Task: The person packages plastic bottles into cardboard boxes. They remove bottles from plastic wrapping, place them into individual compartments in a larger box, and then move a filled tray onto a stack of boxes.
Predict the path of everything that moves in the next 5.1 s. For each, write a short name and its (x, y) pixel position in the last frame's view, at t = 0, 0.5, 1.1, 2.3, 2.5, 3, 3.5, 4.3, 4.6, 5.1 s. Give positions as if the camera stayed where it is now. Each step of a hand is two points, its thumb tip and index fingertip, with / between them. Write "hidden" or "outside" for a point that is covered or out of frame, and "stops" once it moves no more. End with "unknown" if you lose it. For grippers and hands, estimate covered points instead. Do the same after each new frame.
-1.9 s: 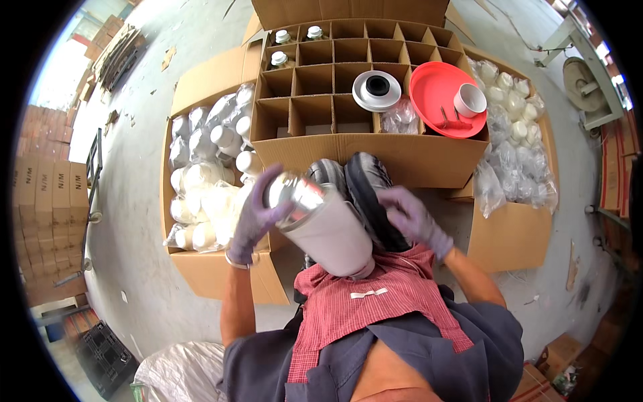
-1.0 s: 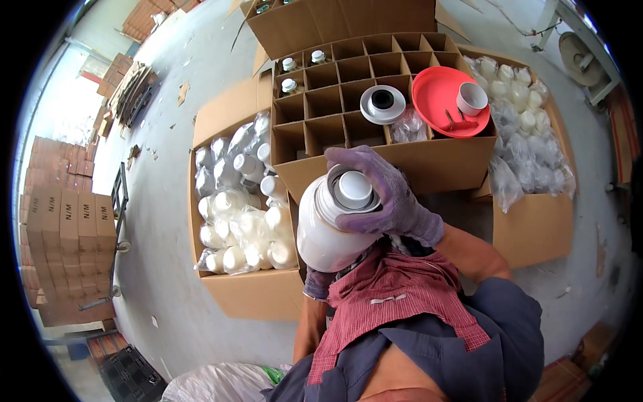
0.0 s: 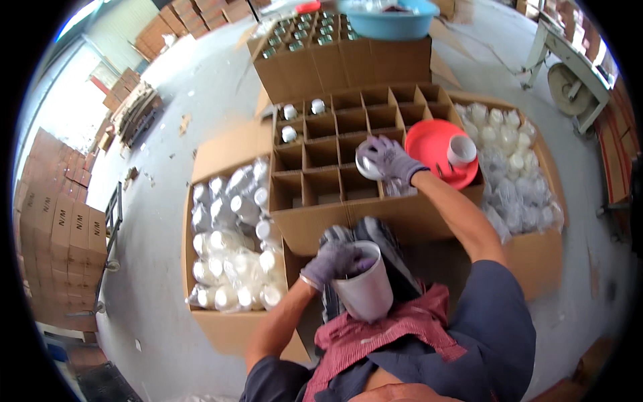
white thermos shell with handle: (364, 286) (362, 288) (362, 288) (365, 293) (367, 299) (377, 300) (391, 274) (388, 255) (381, 276) (381, 266)
round white thermos base with black center: (374, 160) (331, 179) (347, 218) (353, 264) (357, 273) (402, 280) (431, 269) (428, 250) (406, 246) (405, 234)
left hand: (370, 261)/(359, 252) (331, 195)/(345, 176) (315, 199)/(355, 194) (354, 293)/(364, 261) (359, 301)/(369, 265) (361, 282)/(365, 274) (376, 280)/(380, 269) (374, 254)/(382, 245) (360, 262)/(368, 253) (347, 260)/(353, 254)
right hand: (376, 165)/(362, 151) (342, 180)/(342, 157) (359, 227)/(340, 221) (366, 226)/(357, 222) (350, 255)/(342, 249) (418, 282)/(419, 267) (422, 231)/(399, 238) (423, 224)/(402, 216) (410, 273)/(390, 216) (401, 223)/(382, 211)

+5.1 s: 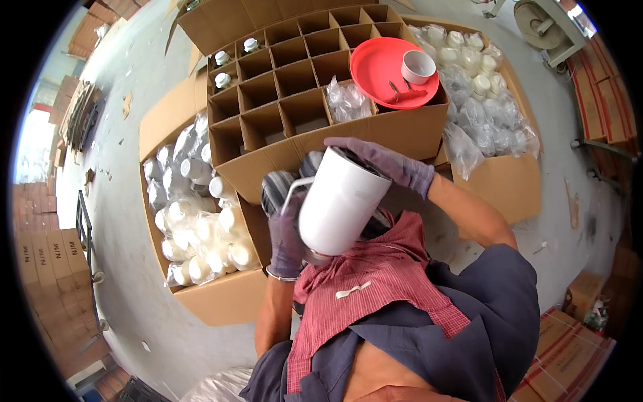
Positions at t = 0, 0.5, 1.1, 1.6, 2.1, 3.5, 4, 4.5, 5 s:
white thermos shell with handle: (340, 203) (298, 178) (277, 131) (282, 138) hidden (337, 245) stops
silver glass liner with white stopper: hidden (330, 244) (334, 172) hidden hidden hidden hidden hidden hidden
round white thermos base with black center: (360, 163) (275, 132) (239, 105) (243, 120) (320, 214) hidden hidden hidden hidden
white thermos cup lid: (417, 67) (416, 65) (356, 163) (335, 171) hidden (309, 202) stops
clear plastic bag: hidden hidden hidden hidden hidden (289, 81) (246, 114) (256, 129) (267, 147)
left hand: (301, 202)/(308, 194) (313, 217)/(295, 196) (275, 171)/(280, 153) (281, 180)/(286, 159) (278, 185)/(280, 163) (286, 102)/(290, 98) (194, 137)/(202, 126) (257, 133)/(257, 133) (242, 157)/(245, 146)
right hand: (353, 149)/(331, 141) (387, 88)/(393, 66) (357, 180)/(354, 137) (336, 188)/(337, 180) (322, 153)/(309, 157) (285, 91)/(280, 83) (302, 120)/(302, 103) (290, 96)/(282, 109) (304, 120)/(302, 109)

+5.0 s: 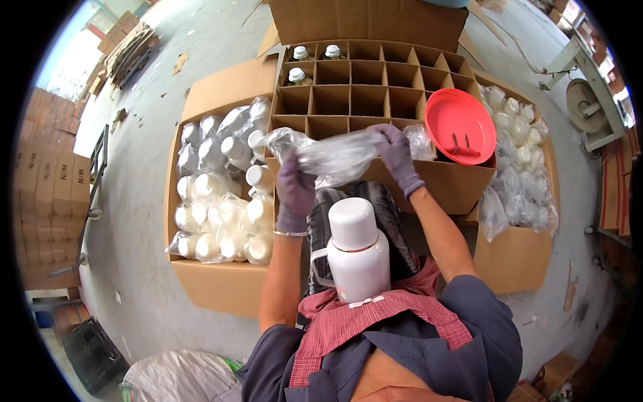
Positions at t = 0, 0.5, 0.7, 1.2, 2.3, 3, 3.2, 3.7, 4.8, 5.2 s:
white thermos shell with handle: (359, 269) (359, 269) (359, 269) (328, 275) (237, 193) (240, 182) stops
white thermos cup lid: (353, 223) (353, 223) (353, 223) (286, 256) (229, 184) (226, 178) stops
clear plastic bag: (327, 157) (340, 209) (359, 231) (309, 263) (233, 190) (235, 179) stops
white thermos shell with handle: hidden hidden hidden (262, 190) (262, 190) (262, 190) (259, 175) (287, 163) (366, 260) (396, 260)
white thermos cup lid: (259, 177) (259, 177) (259, 177) (259, 177) (259, 177) (259, 177) (257, 156) (351, 154) (453, 119) (453, 119)
round white thermos base with black center: hidden hidden hidden hidden hidden hidden hidden hidden (367, 223) (426, 233)
left hand: (304, 159)/(308, 149) (297, 254)/(307, 248) (307, 292)/(313, 292) (297, 301)/(303, 288) (252, 200)/(252, 201) (263, 196)/(259, 196) (254, 184)/(252, 189) (287, 204)/(281, 204) (329, 235)/(330, 214) (357, 258)/(363, 250)
right hand: (368, 144)/(368, 133) (391, 252)/(398, 245) (397, 301)/(399, 293) (382, 288)/(380, 283) (287, 222)/(276, 214) (288, 220)/(278, 212) (285, 212)/(274, 193) (361, 174)/(351, 156) (405, 227)/(394, 226) (420, 214)/(405, 208)

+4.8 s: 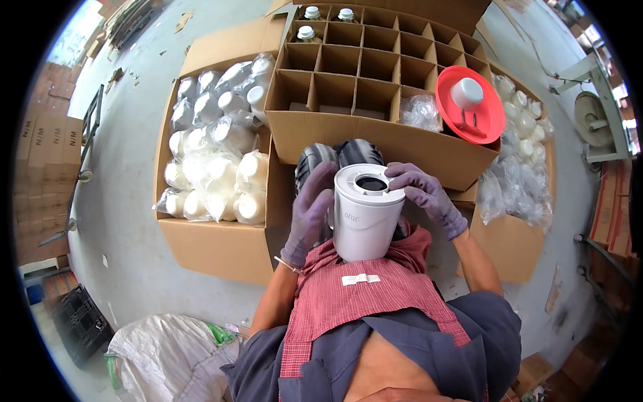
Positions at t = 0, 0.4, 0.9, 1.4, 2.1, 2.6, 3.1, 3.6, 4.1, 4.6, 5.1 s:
white thermos shell with handle: (365, 223) (393, 228) (358, 266) (384, 231) (381, 227) (363, 253) (364, 225) (341, 232) (357, 226) (349, 222) (348, 213)
round white thermos base with black center: (369, 184) (428, 203) (386, 248) (412, 202) (411, 200) (393, 237) (380, 182) (340, 195) (365, 185) (346, 181) (344, 173)
left hand: (328, 193)/(330, 171) (354, 221)/(361, 214) (374, 248)/(383, 236) (344, 220)/(351, 211) (353, 219)/(359, 204) (356, 223)/(367, 216) (364, 228)/(375, 211) (310, 162)/(333, 159) (346, 222)/(322, 178) (315, 213)/(311, 183) (306, 181)/(312, 155)
right hand: (410, 191)/(397, 190) (424, 182)/(407, 175) (391, 280)/(350, 234) (392, 195)/(381, 169) (392, 208)/(372, 166) (373, 248)/(359, 223) (387, 216)/(375, 176) (354, 229)/(344, 205) (376, 218)/(371, 189) (371, 209)/(364, 197) (375, 200)/(363, 161)

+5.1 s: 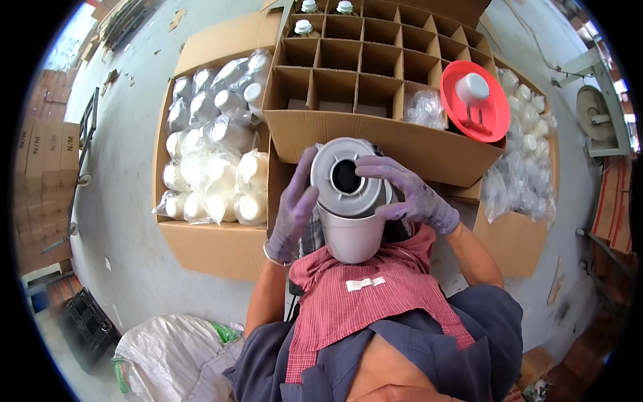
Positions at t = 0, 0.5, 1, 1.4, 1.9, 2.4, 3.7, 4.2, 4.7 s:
white thermos shell with handle: (353, 233) (353, 233) (353, 233) (353, 233) (353, 233) (353, 233) (313, 234) (312, 213) (346, 222)
round white thermos base with black center: (348, 177) (349, 97) (329, 83) (371, 79) (380, 57) stops
silver glass liner with white stopper: (304, 30) (304, 30) (304, 30) (304, 30) (301, 31) (328, 54) (335, 207) (350, 178) (344, 204)
left hand: (308, 185)/(313, 157) (322, 110)/(329, 98) (328, 99)/(338, 94) (372, 119)/(388, 97) (357, 97)/(357, 80) (310, 90)/(283, 67) (314, 235)/(316, 219) (301, 224)/(303, 212) (348, 207)/(328, 197)
right hand: (379, 204)/(367, 163) (348, 115)/(356, 80) (354, 98)/(358, 62) (379, 59)/(374, 55) (300, 42)/(300, 28) (387, 50)/(378, 42) (343, 258)/(325, 181) (342, 227)/(351, 145) (380, 192)/(381, 186)

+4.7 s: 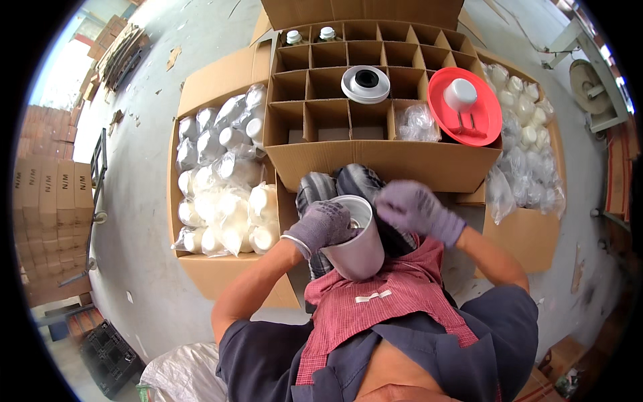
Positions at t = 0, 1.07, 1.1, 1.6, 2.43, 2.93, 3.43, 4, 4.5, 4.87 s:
white thermos shell with handle: (354, 243) (358, 247) (359, 249) (363, 258) (388, 215) (381, 218) (383, 213) (369, 221) (346, 194) (307, 145)
round white thermos base with black center: (366, 83) (340, 203) (341, 211) (355, 224) (427, 204) (415, 197) (417, 204) (399, 193) (356, 151) (277, 112)
silver glass liner with white stopper: (351, 227) hidden hidden hidden hidden hidden hidden hidden hidden (349, 195)
left hand: (355, 229)/(337, 221) (347, 237)/(359, 203) (343, 242)/(355, 210) (347, 241)/(352, 205) (361, 226)/(368, 208) (349, 204)/(358, 194) (362, 215)/(369, 202) (333, 201)/(346, 194) (309, 194)/(311, 181) (338, 193)/(314, 166)
right hand: (384, 212)/(384, 207) (363, 163)/(355, 166) (362, 156)/(356, 164) (341, 209)/(326, 202) (419, 190)/(403, 188) (418, 181)/(404, 165) (408, 167)/(391, 166) (423, 194)/(401, 149) (384, 161)/(383, 120) (448, 102)/(453, 66)

